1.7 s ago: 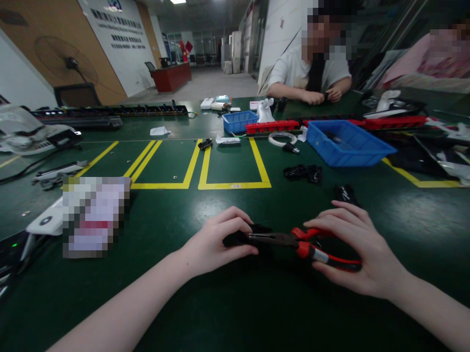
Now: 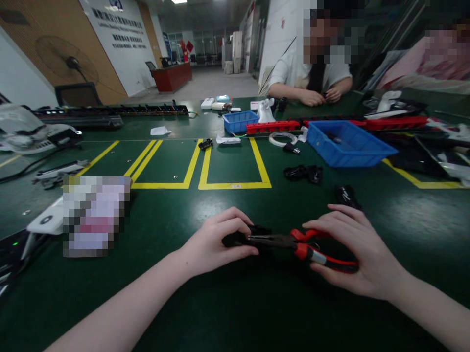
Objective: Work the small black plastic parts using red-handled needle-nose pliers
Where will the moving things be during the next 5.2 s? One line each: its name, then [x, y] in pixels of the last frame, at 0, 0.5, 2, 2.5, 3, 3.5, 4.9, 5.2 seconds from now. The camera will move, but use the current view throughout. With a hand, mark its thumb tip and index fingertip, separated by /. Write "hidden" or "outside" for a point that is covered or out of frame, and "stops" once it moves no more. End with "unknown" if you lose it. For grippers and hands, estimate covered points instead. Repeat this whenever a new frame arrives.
red-handled needle-nose pliers: [301, 245] [302, 245] [305, 244] [305, 245] [302, 246] [300, 245] [292, 219] [293, 220]
right hand: [312, 257]/[304, 228] [314, 254]/[305, 225] [315, 255]/[307, 224] [315, 255]/[307, 226] [313, 257]/[304, 225] [311, 257]/[302, 224] [302, 233]/[297, 203] [303, 234]/[298, 203]

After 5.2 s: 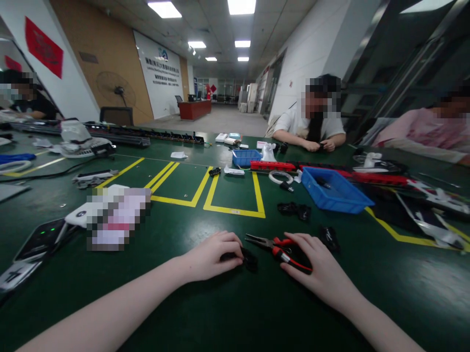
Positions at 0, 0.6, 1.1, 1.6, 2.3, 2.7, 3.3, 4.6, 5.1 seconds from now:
red-handled needle-nose pliers: [278, 248] [283, 256] [284, 254] [287, 245] [282, 263] [281, 266] stops
left hand: [241, 263]/[241, 263] [241, 266]/[242, 261] [240, 259]/[238, 259] [241, 268]/[238, 257] [240, 269]/[240, 259] [240, 270]/[240, 261] stops
right hand: [284, 262]/[284, 234] [289, 265]/[283, 241] [285, 264]/[287, 247] [292, 255]/[289, 234] [283, 271]/[279, 248] [280, 274]/[277, 252] [282, 273]/[278, 249] [282, 274]/[278, 255] [281, 276]/[276, 256]

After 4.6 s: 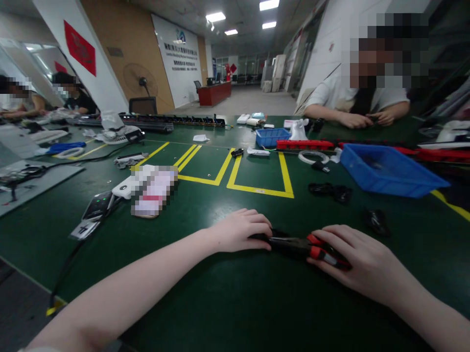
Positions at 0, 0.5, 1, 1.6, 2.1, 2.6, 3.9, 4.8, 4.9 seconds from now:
red-handled needle-nose pliers: [314, 247] [312, 248] [315, 248] [312, 249] [314, 249] [312, 248] [315, 240] [326, 250] [326, 247]
left hand: [270, 249]/[269, 239] [269, 249]/[269, 239] [270, 250]/[269, 239] [270, 249]/[269, 239] [270, 250]/[269, 239] [270, 250]/[270, 239] [282, 265]/[284, 219] [274, 254]/[280, 235] [274, 256]/[280, 236]
right hand: [317, 255]/[313, 235] [315, 257]/[310, 237] [318, 256]/[312, 236] [315, 256]/[311, 235] [317, 256]/[312, 235] [318, 254]/[311, 232] [316, 249]/[312, 225] [319, 251]/[325, 237] [316, 252]/[329, 237]

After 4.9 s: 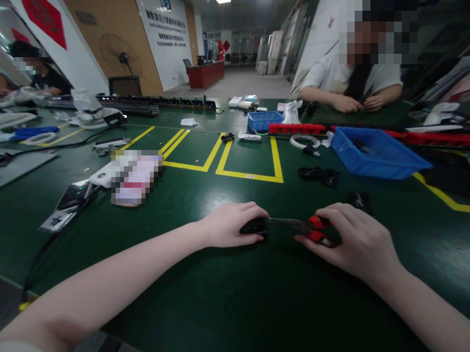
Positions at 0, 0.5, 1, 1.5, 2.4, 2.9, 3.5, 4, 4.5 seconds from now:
red-handled needle-nose pliers: [312, 229] [301, 215] [306, 214] [311, 215] [311, 222] [317, 216] [301, 232] [294, 234] [296, 233]
right hand: [302, 234]/[316, 219] [303, 227]/[304, 215] [305, 224]/[309, 197] [315, 229]/[322, 196] [316, 232]/[318, 211] [321, 227]/[326, 209] [307, 245]/[306, 221] [300, 245]/[299, 221] [302, 245]/[300, 219]

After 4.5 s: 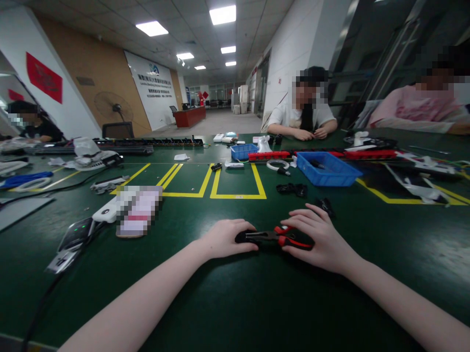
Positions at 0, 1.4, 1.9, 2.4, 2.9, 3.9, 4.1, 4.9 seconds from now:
left hand: [257, 249]/[256, 234] [250, 247]/[257, 227] [252, 246]/[249, 233] [251, 242]/[246, 236] stops

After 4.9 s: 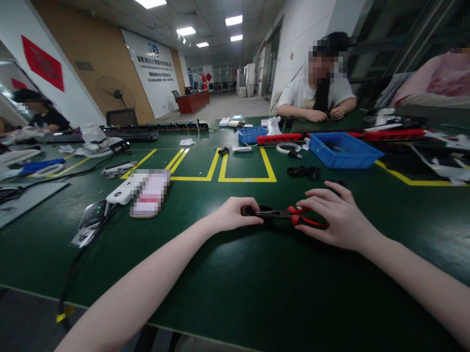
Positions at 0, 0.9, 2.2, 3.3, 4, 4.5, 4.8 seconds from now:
red-handled needle-nose pliers: [294, 215] [295, 212] [301, 207] stops
small black cable bundle: [256, 211] [256, 210] [254, 211] [261, 216] [266, 221] [270, 227] [269, 231]
left hand: [264, 222]/[258, 217] [263, 222]/[258, 216] [261, 218]/[257, 215] [254, 196]/[258, 205] [251, 220]/[272, 220] [267, 237]/[265, 232] [276, 245]/[269, 235]
right hand: [299, 224]/[296, 208] [300, 220]/[297, 206] [306, 216]/[304, 200] [301, 217]/[302, 201] [303, 217]/[301, 201] [304, 214]/[303, 196] [305, 215]/[304, 197]

